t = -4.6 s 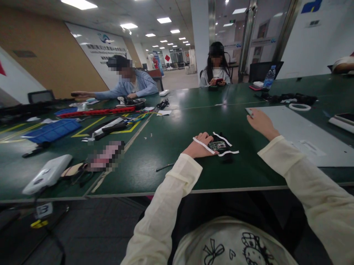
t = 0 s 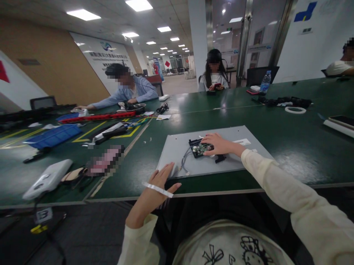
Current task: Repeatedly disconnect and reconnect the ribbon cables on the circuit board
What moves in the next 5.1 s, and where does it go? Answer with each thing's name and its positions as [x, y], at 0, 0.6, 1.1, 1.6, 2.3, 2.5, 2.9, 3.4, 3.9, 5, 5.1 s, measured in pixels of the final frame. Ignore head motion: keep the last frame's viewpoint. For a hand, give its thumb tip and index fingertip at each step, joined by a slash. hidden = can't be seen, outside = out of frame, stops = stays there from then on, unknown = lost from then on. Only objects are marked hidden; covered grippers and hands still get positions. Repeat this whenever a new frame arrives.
circuit board in black frame with cables: [202, 148] [209, 144] [211, 144] [211, 144] [211, 143] [213, 143] stops
long white tape strip: [158, 189] [152, 188] [151, 184] [150, 181] [194, 138] [207, 138] [206, 142] [206, 141] [208, 137] stops
left hand: [178, 183]/[175, 165] [172, 178]/[171, 166] [171, 173]/[172, 166] [168, 171]/[170, 165] [206, 139]/[206, 136] [215, 138]/[214, 136] [214, 139]/[213, 135] [214, 138]/[212, 135] [215, 134]/[215, 133] [215, 137]/[215, 139] [215, 137]/[215, 138]
right hand: [205, 155]/[200, 143] [211, 150]/[209, 141] [226, 137]/[224, 127] [232, 139]/[233, 133] [232, 140]/[233, 134] [232, 140]/[233, 134] [232, 140]/[233, 134] [232, 140]/[232, 134] [232, 140]/[232, 134] [221, 138]/[222, 139] [221, 138]/[222, 139]

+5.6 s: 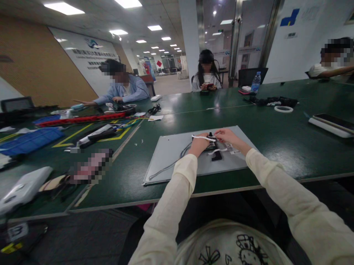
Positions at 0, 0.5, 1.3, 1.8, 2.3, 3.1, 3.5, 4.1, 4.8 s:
long white tape strip: [203, 138] [203, 137] [197, 132] [191, 125] [193, 127] [200, 129] stops
wavy white tape strip: [214, 135] [212, 131] [214, 122] [212, 127] [213, 125] [213, 134] stops
left hand: [209, 139]/[209, 139] [206, 137]/[207, 131] [203, 130]/[200, 122] [205, 125]/[204, 125] [203, 122]/[205, 128] [204, 130]/[207, 130] stops
right hand: [215, 136]/[214, 136] [213, 131]/[214, 131] [221, 121]/[220, 119] [218, 125]/[217, 124] [216, 125]/[216, 123] [218, 137]/[215, 135] stops

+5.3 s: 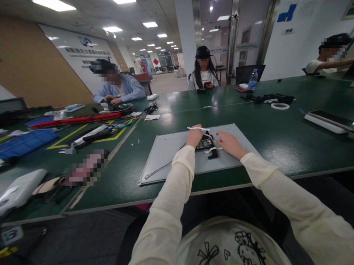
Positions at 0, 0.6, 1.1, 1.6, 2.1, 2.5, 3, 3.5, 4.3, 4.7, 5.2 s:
long white tape strip: [199, 128] [197, 129] [192, 126] [196, 136] [193, 138] [194, 139] [198, 147] [202, 150] [201, 151] [200, 151] [214, 140]
left hand: [200, 132]/[203, 131] [198, 131]/[200, 129] [197, 126]/[199, 124] [211, 135]/[212, 138] [212, 144]/[210, 148] [214, 142]/[211, 146] [208, 148]/[211, 146] [209, 150]/[211, 147] [207, 152]/[206, 151] [207, 151]/[208, 147] [205, 152]/[206, 149]
right hand: [220, 141]/[217, 136] [215, 143]/[216, 145] [213, 146]/[217, 150] [214, 145]/[215, 146] [215, 142]/[217, 146] [214, 142]/[215, 145] [217, 144]/[220, 151] [216, 146]/[222, 152] [225, 143]/[227, 146] [215, 155]/[205, 150] [216, 143]/[212, 143]

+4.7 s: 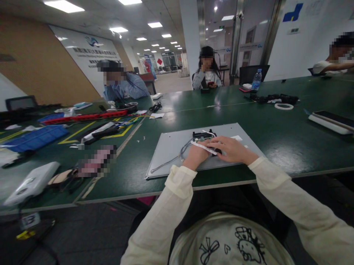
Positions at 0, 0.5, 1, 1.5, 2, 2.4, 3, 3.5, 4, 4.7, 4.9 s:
gray metal display panel: [206, 149] [206, 149] [206, 149] [206, 149] [206, 149] [206, 149] [206, 149] [206, 149] [206, 149] [207, 144] [212, 140]
long white tape strip: [204, 147] [217, 137] [204, 141] [192, 145] [181, 148] [181, 150] [178, 147] [178, 147] [181, 145] [185, 141] [185, 141]
left hand: [210, 148]/[211, 144] [208, 149]/[209, 146] [186, 152]/[183, 144] [182, 155]/[184, 150] [180, 156]/[184, 151] [181, 156]/[185, 149] [182, 154]/[185, 150] [183, 153]/[184, 150] [184, 152]/[184, 147] [180, 149]/[181, 144] [179, 149]/[181, 146]
right hand: [218, 152]/[209, 146] [219, 139]/[216, 140] [197, 132]/[196, 133] [194, 143]/[193, 145] [192, 151]/[191, 151] [191, 153]/[190, 153] [190, 154]/[190, 154] [191, 157]/[190, 157] [190, 173]/[188, 160] [191, 162]/[184, 152] [192, 153]/[187, 146]

